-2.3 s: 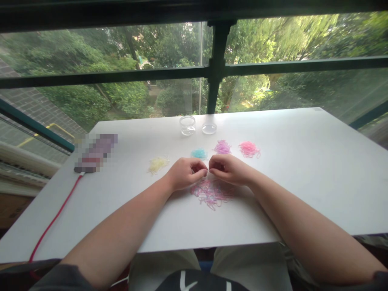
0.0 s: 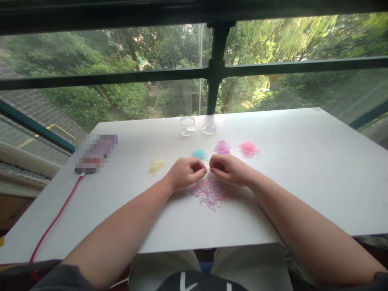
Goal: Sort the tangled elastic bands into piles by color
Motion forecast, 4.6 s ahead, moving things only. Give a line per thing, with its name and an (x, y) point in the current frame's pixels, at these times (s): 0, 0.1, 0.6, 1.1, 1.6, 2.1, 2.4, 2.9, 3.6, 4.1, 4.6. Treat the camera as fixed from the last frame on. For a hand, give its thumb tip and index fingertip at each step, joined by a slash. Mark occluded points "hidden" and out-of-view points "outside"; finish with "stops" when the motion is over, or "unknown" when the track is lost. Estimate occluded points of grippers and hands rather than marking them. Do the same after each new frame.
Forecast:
blue elastic band: (209, 170) (208, 169) (205, 164) (205, 168) (205, 167) (198, 158) (197, 156) (197, 155) hidden hidden hidden
small tangle of elastic bands: hidden hidden hidden hidden hidden hidden hidden (215, 177) (209, 170) stops
left hand: (205, 172)/(204, 174) (204, 171)/(204, 173) (200, 167)/(198, 169) (203, 170)/(203, 172) (200, 167)/(201, 169) (195, 158)/(195, 160) (194, 157)/(196, 158) (191, 158)/(194, 156) (204, 175)/(208, 171) (206, 173)/(206, 173) (205, 171)/(204, 171)
right hand: (215, 171)/(215, 172) (215, 170)/(215, 171) (216, 166)/(216, 167) (211, 170)/(206, 166) (211, 170)/(211, 170) (213, 165)/(215, 166) (215, 166)/(214, 168) (224, 177)/(219, 179) (215, 172)/(213, 173) (212, 173)/(212, 173) (212, 171)/(211, 170)

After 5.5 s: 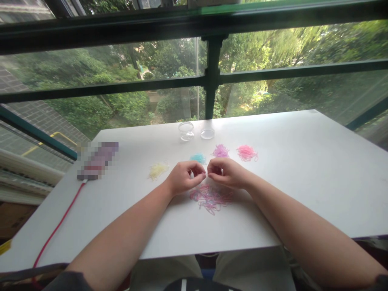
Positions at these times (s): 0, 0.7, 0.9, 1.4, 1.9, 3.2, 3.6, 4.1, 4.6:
left hand: (204, 176)/(204, 175) (204, 176)/(203, 175) (203, 176)/(202, 176) (203, 177)/(200, 177) (186, 165)/(187, 158) (193, 167)/(194, 159) (198, 168)/(198, 161) (200, 176)/(203, 173) (201, 176)/(202, 177)
right hand: (212, 176)/(212, 178) (210, 175)/(211, 177) (211, 176)/(212, 177) (213, 175)/(213, 176) (218, 161)/(218, 161) (211, 162)/(212, 163) (211, 165)/(209, 165) (212, 174)/(211, 175) (213, 176)/(212, 176)

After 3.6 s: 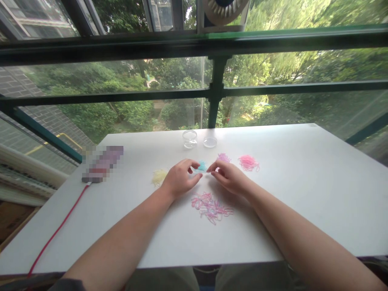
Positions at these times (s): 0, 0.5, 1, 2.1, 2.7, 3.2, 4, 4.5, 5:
left hand: (200, 175)/(200, 169) (202, 184)/(205, 181) (203, 184)/(204, 185) (202, 183)/(203, 184) (202, 181)/(202, 183) (201, 181)/(202, 182) (204, 185)/(208, 185) (205, 185)/(208, 184) (207, 187)/(204, 187)
right hand: (213, 174)/(211, 173) (214, 183)/(213, 183) (215, 184)/(214, 185) (214, 183)/(215, 184) (211, 183)/(211, 181) (213, 182)/(214, 183) stops

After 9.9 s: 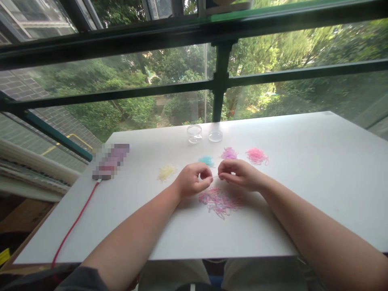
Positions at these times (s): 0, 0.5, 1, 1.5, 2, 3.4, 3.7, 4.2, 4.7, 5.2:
purple elastic band: (216, 176) (215, 175) (235, 155) (233, 152) hidden hidden hidden hidden hidden hidden
knotted pink elastic bands: hidden hidden hidden hidden hidden (218, 183) (217, 181) (215, 183) (216, 181) (216, 175)
left hand: (210, 179)/(210, 182) (210, 178)/(210, 180) (210, 180)/(211, 182) (204, 179)/(210, 179) (205, 186)/(211, 186) (215, 187)/(215, 187) (212, 184)/(213, 185) (213, 184)/(213, 185) (212, 183)/(213, 185) (210, 180)/(210, 182)
right hand: (220, 177)/(222, 178) (221, 176)/(221, 177) (237, 155)/(235, 158) (238, 154)/(232, 155) (227, 185)/(222, 186) (222, 182)/(222, 185) (223, 181)/(222, 183) (217, 184)/(221, 185) (220, 181)/(222, 183) (223, 177)/(225, 179)

